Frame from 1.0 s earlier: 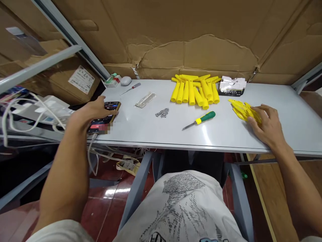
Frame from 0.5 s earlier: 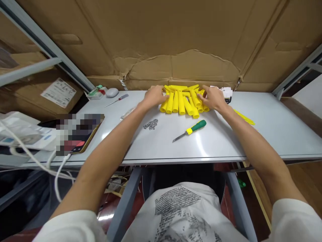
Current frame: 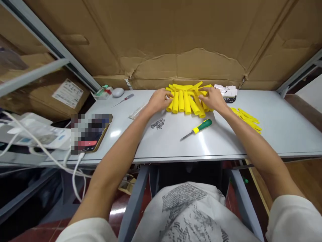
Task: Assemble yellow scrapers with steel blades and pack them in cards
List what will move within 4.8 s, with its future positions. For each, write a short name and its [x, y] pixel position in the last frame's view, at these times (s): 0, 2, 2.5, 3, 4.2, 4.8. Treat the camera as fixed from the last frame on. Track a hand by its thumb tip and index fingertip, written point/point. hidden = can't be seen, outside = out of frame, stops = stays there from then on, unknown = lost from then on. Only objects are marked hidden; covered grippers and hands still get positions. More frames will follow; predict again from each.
yellow scraper handle: hidden [132, 77] [154, 86] [206, 66] [215, 89] [212, 93]
left hand: [171, 97]/[173, 96] [139, 52]/[136, 61] [158, 69]/[159, 81] unknown
right hand: [200, 94]/[198, 88] [136, 87]/[142, 94] [149, 88]/[162, 74] [197, 61]/[205, 63] [214, 81]/[219, 88] [212, 84]/[217, 90]

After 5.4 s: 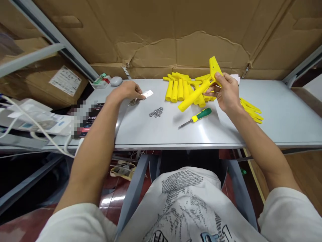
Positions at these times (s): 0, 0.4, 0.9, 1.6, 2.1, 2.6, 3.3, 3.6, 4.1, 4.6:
yellow scraper handle: [205, 86] [204, 91] [198, 109] [197, 111] [198, 108] [181, 105] [176, 100] stops
steel scraper blade: [144, 96] [140, 81] [185, 81] [194, 83] [196, 81] [209, 71] [192, 84] [192, 84] [191, 86] [200, 83]
left hand: [148, 98]/[142, 96] [151, 83]/[142, 83] [192, 81]/[187, 82] [194, 88]/[186, 89] [198, 91]/[188, 85] [194, 88]/[190, 89] [185, 77]/[175, 82] [182, 76]/[177, 82] [184, 76]/[176, 87] [196, 86]/[185, 86]
right hand: [213, 68]/[216, 78] [207, 72]/[216, 76] [188, 94]/[196, 88] [195, 89]/[196, 90] [203, 83]/[204, 86] [214, 90]/[212, 76] [200, 98]/[196, 86] [198, 96]/[196, 88] [199, 95]/[198, 87] [201, 85]/[209, 80]

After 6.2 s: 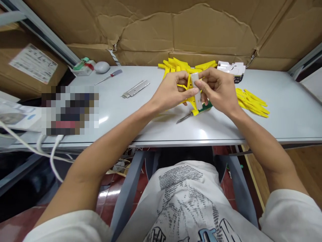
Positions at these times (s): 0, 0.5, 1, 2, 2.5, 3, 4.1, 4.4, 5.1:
yellow scraper handle: [179, 99] [175, 96] [175, 97] [177, 96] [178, 98] [177, 94] [176, 83] [164, 76] [153, 68]
steel scraper blade: [197, 91] [190, 83] [191, 84] [193, 78] hidden hidden [197, 70] [186, 52] [167, 42]
yellow clamp plate: hidden hidden hidden [197, 83] [196, 85] [194, 86] [191, 74] [179, 57] [162, 45]
left hand: [208, 92]/[196, 88] [201, 85]/[193, 83] [198, 83]/[193, 82] [202, 84]/[197, 87] [202, 75]/[192, 94] [205, 93]/[195, 95] [201, 73]/[191, 85] [191, 46]/[180, 72] [168, 43]/[160, 59]

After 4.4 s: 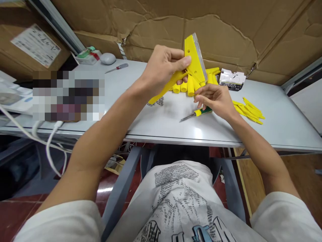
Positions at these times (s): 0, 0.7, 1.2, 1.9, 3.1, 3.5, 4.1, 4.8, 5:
yellow scraper handle: [177, 76] [164, 67] [177, 78] [189, 88] [164, 68] [170, 71] [184, 85] stops
steel scraper blade: [200, 57] [181, 46] [201, 64] [209, 89] [179, 50] [184, 57] [205, 86] [207, 82] [208, 81]
yellow clamp plate: [194, 61] [175, 48] [194, 65] [203, 88] [173, 52] [179, 59] [200, 84] [201, 79] [203, 77]
small steel screw: hidden hidden hidden [202, 82] [169, 46] [176, 52] hidden hidden hidden
left hand: [207, 54]/[190, 75] [183, 46]/[171, 60] [202, 67]/[190, 62] [204, 95]/[197, 77] [190, 50]/[172, 50] [190, 64]/[177, 56] [212, 89]/[196, 83] [207, 84]/[199, 82] [206, 83]/[200, 86]
right hand: [192, 98]/[196, 96] [168, 103]/[170, 110] [196, 84]/[194, 87] [197, 75]/[201, 85] [172, 104]/[166, 107] [178, 92]/[178, 95] [196, 76]/[195, 82] [196, 73]/[201, 78] [203, 71]/[209, 72]

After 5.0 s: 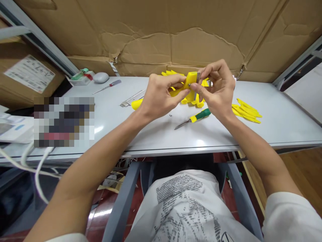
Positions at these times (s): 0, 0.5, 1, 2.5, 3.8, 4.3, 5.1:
yellow scraper handle: [174, 92] [170, 92] [164, 88] [160, 86] [145, 77] stops
yellow clamp plate: [191, 85] [191, 82] [191, 84] [190, 89] [177, 76] [182, 74] [181, 74]
left hand: [195, 89]/[190, 93] [189, 88]/[183, 96] [190, 91]/[187, 88] [188, 91]/[187, 89] [173, 80]/[173, 75] [175, 77]/[175, 74] [178, 77]/[174, 75]
right hand: [189, 79]/[197, 78] [184, 83]/[188, 78] [184, 88]/[188, 86] [189, 93]/[183, 91] unknown

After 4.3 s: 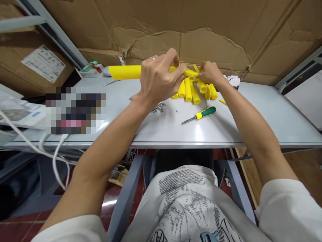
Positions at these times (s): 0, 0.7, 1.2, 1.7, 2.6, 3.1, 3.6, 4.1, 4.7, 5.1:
yellow scraper handle: [156, 72] [157, 72] [155, 74] [156, 74] [150, 77] [148, 81] [151, 80] [158, 81] [165, 87] [167, 90]
steel scraper blade: hidden hidden hidden hidden hidden [176, 80] [183, 83] [186, 82] [191, 91] [194, 95]
yellow clamp plate: [190, 73] [189, 73] [185, 71] [185, 72] [180, 76] [173, 81] [179, 84] [183, 84] [189, 94] [192, 97]
green and yellow screwdriver: [199, 116] [199, 116] [199, 116] [199, 116] [199, 116] [199, 116] [199, 116] [199, 116] [221, 60] [212, 69]
bunch of yellow scraper handles: [208, 87] [207, 83] [203, 79] [203, 81] [203, 85] stops
left hand: [184, 75]/[184, 72] [187, 75]/[182, 73] [182, 76]/[177, 74] [181, 75]/[178, 74] [176, 79]/[171, 79] [168, 83]/[174, 80] [175, 87]/[177, 81] [182, 87]/[183, 84] [187, 96]/[187, 90] [188, 99]/[191, 94]
right hand: [195, 78]/[198, 73] [199, 84]/[207, 72] [198, 77]/[200, 76] unknown

